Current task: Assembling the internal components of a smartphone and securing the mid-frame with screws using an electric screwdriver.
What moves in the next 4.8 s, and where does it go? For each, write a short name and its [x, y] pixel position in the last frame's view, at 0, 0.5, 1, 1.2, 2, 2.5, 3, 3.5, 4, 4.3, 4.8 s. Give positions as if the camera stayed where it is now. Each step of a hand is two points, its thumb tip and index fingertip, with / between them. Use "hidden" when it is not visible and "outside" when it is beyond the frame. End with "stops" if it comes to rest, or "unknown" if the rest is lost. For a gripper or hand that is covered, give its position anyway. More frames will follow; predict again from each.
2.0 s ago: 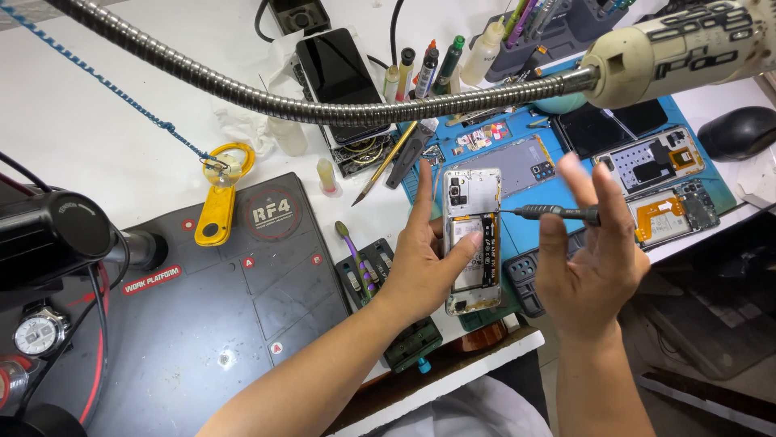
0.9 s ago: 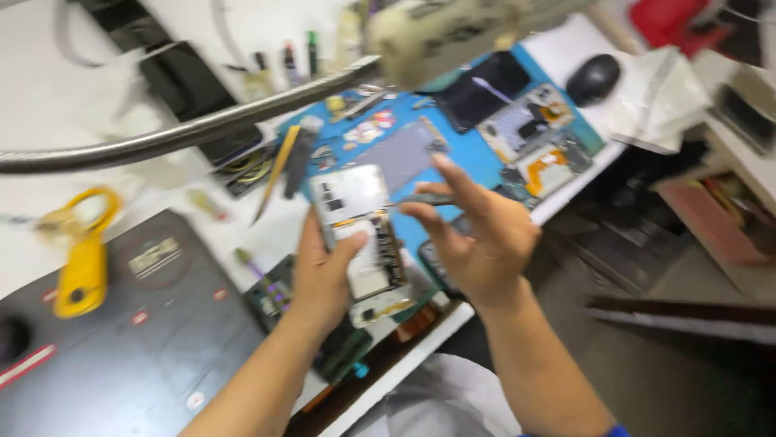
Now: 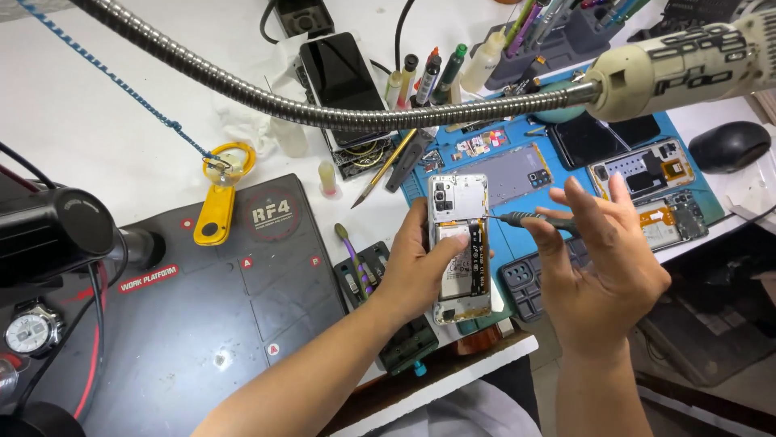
opened white smartphone: [461, 248] [458, 247] [457, 246] [454, 244] [454, 244] [458, 245] [458, 246] [445, 227] [464, 238] [470, 241] [469, 244]
dark precision screwdriver: [540, 221] [539, 219] [540, 215] [538, 219] [540, 218] [549, 225] [543, 224] [527, 203] [556, 220] [549, 222] [562, 231]
left hand: [461, 236]/[457, 201] [460, 235]/[454, 196] [459, 232]/[453, 195] [456, 232]/[451, 195] [458, 232]/[454, 195] [460, 235]/[456, 202] [458, 233]/[455, 199] [452, 217]/[416, 182] [469, 227]/[474, 204] [466, 228]/[475, 224] [479, 238]/[479, 241]
right hand: [541, 221]/[569, 185] [537, 214]/[565, 183] [532, 217]/[564, 182] [541, 214]/[564, 185] [535, 219]/[566, 187] [547, 228]/[569, 201] [541, 225]/[565, 191] [538, 200]/[548, 174] [578, 217]/[592, 186] [570, 222]/[579, 189] [575, 229]/[593, 190]

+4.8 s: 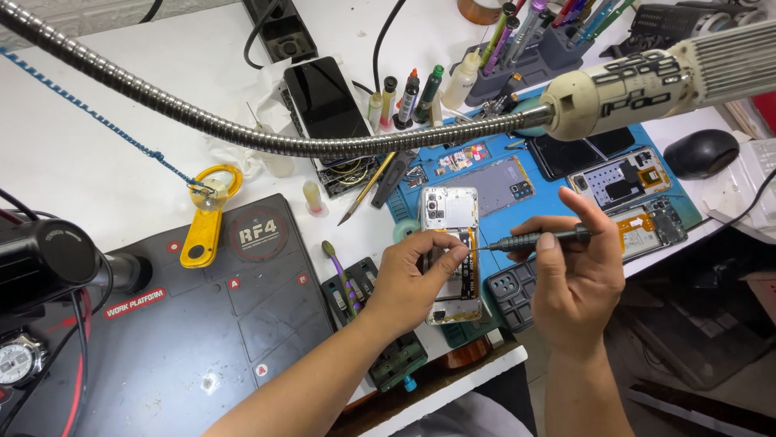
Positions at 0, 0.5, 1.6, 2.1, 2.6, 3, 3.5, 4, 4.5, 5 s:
opened white smartphone: [451, 255] [455, 255] [454, 256] [453, 258] [454, 257] [455, 256] [456, 258] [450, 255] [429, 239] [447, 249]
dark precision screwdriver: [537, 239] [507, 244] [485, 234] [486, 234] [485, 230] [487, 229] [485, 233] [536, 205] [517, 202] [529, 222]
left hand: [460, 248]/[461, 251] [474, 260]/[433, 182] [451, 244]/[406, 176] [451, 246]/[402, 180] [436, 240]/[398, 180] [440, 239]/[398, 179] [440, 242]/[406, 182] [434, 239]/[405, 178] [422, 225]/[409, 188] [452, 241]/[459, 229]
right hand: [549, 236]/[564, 198] [504, 246]/[531, 221] [483, 234]/[496, 205] [484, 233]/[499, 202] [485, 230]/[504, 199] [488, 232]/[507, 192] [484, 234]/[506, 190] [528, 208]/[540, 180] [534, 196]/[535, 179] [554, 209]/[557, 191]

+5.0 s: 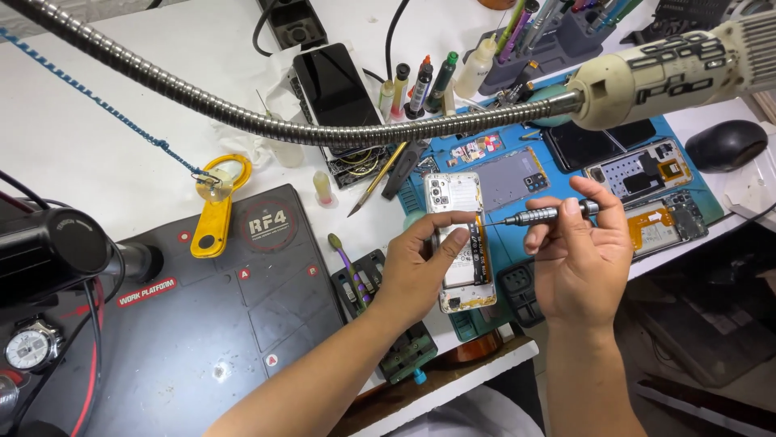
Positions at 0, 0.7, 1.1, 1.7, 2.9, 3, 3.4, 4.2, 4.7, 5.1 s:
opened white smartphone: [460, 242] [462, 243] [468, 250] [483, 264] [477, 263] [478, 265] [476, 262] [475, 263] [455, 240] [455, 241]
dark precision screwdriver: [546, 215] [549, 223] [558, 243] [564, 223] [547, 210] [543, 201] [541, 204] [540, 194] [571, 178] [562, 186]
left hand: [465, 233]/[472, 221] [469, 238]/[469, 234] [483, 253]/[486, 247] [491, 275]/[468, 188] [485, 268]/[436, 174] [485, 267]/[435, 174] [482, 265]/[432, 173] [482, 262]/[428, 172] [462, 244]/[395, 171] [460, 242]/[411, 170]
right hand: [572, 202]/[576, 183] [567, 212]/[572, 191] [563, 234]/[596, 207] [567, 223]/[603, 199] [548, 201]/[575, 178] [554, 203]/[577, 168] [541, 200]/[567, 175] [548, 194]/[575, 161] [570, 177]/[600, 155] [563, 185]/[588, 166]

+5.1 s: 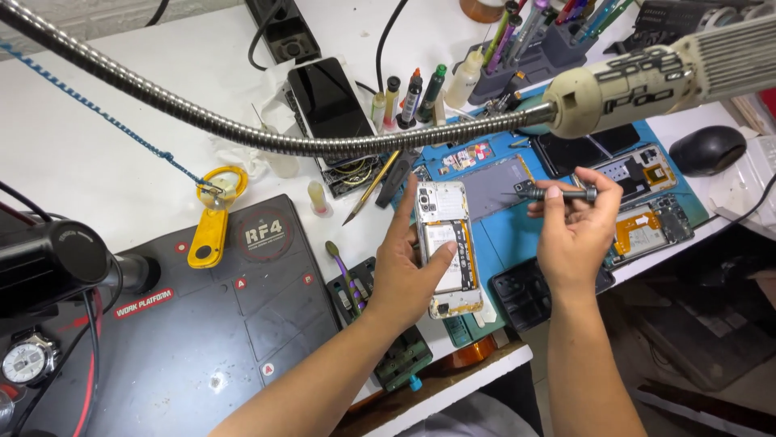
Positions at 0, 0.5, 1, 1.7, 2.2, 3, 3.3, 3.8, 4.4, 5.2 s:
opened white smartphone: [449, 249] [456, 255] [460, 260] [465, 265] [471, 273] [475, 286] stops
dark precision screwdriver: [552, 194] [530, 220] [538, 225] [545, 235] [532, 219] [535, 221] [539, 223] [536, 219] stops
left hand: [453, 249]/[404, 181] [459, 243]/[462, 230] [451, 234]/[466, 240] [475, 256]/[480, 242] [489, 277]/[460, 197] [481, 286]/[460, 198] [485, 286]/[456, 196] [484, 284]/[448, 192] stops
right hand: [552, 193]/[575, 174] [536, 214]/[551, 188] [541, 223]/[566, 193] [524, 232]/[560, 197] [519, 218]/[554, 207] [533, 218]/[561, 184] [529, 217]/[552, 184] [530, 215]/[552, 182] [532, 219]/[565, 181] [529, 222]/[563, 187]

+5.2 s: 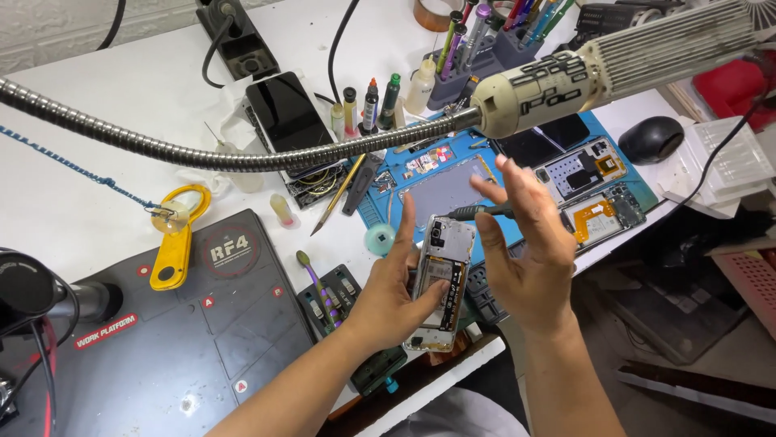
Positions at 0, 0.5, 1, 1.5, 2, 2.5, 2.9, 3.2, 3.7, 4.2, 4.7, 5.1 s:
opened white smartphone: [440, 284] [400, 245] [411, 251] [414, 253] [416, 257] [426, 262] [426, 263] [425, 264] [427, 268] [429, 269] [424, 265] [424, 263]
dark precision screwdriver: [483, 211] [498, 187] [496, 207] [484, 224] [490, 233] [512, 214] [502, 212] [501, 204] [501, 200] [500, 198] [493, 196] [496, 203]
left hand: [448, 282]/[403, 195] [401, 246]/[337, 187] [411, 241]/[398, 211] [410, 235]/[417, 236] [422, 247]/[426, 243] [429, 263]/[409, 197] [431, 266]/[411, 198] [431, 264]/[383, 185] [432, 267]/[374, 187] [433, 265]/[374, 187] [428, 262]/[366, 186] [427, 260]/[366, 185]
right hand: [476, 217]/[500, 182] [510, 182]/[521, 157] [516, 200]/[527, 176] [498, 219]/[510, 193] [497, 224]/[511, 198] [521, 210]/[545, 190] [507, 205]/[528, 186] [500, 208]/[523, 175] [515, 198]/[539, 158] [505, 198]/[532, 161] [507, 195]/[527, 156] [497, 197]/[522, 162]

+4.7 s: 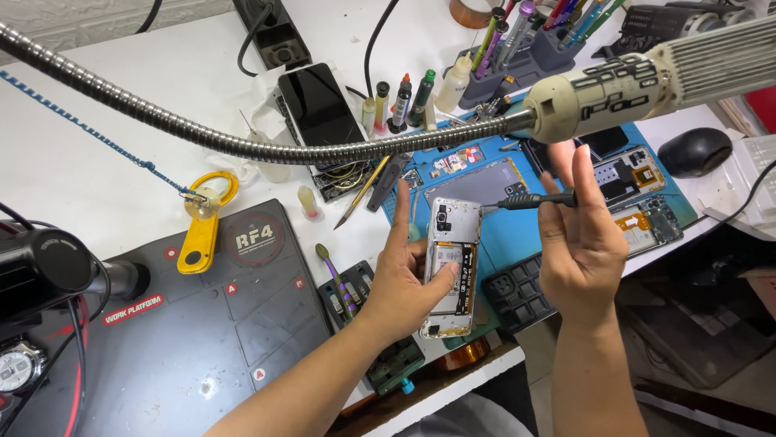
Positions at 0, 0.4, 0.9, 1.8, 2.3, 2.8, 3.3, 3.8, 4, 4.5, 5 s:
opened white smartphone: [451, 267] [450, 265] [451, 267] [447, 259] [439, 254] [446, 260] [450, 260] [451, 264] [453, 264] [455, 266] [460, 263]
dark precision screwdriver: [531, 202] [533, 209] [530, 206] [558, 194] [544, 204] [525, 237] [532, 240] [535, 239] [520, 244] [514, 245] [588, 238]
left hand: [455, 265]/[396, 183] [454, 262]/[396, 182] [455, 264]/[398, 183] [448, 261]/[383, 186] [442, 250]/[399, 187] [446, 242]/[455, 241] [447, 241]/[456, 249] [461, 256]/[465, 251] [468, 260]/[467, 237] [470, 268]/[428, 188] [463, 266]/[414, 185]
right hand: [546, 201]/[573, 162] [534, 203]/[566, 168] [537, 206]/[572, 162] [543, 195]/[576, 160] [546, 198]/[569, 177] [520, 222]/[549, 209] [524, 228]/[557, 213] [508, 233]/[551, 201] [503, 239]/[550, 206] [488, 239]/[536, 216] [580, 225]/[642, 218]

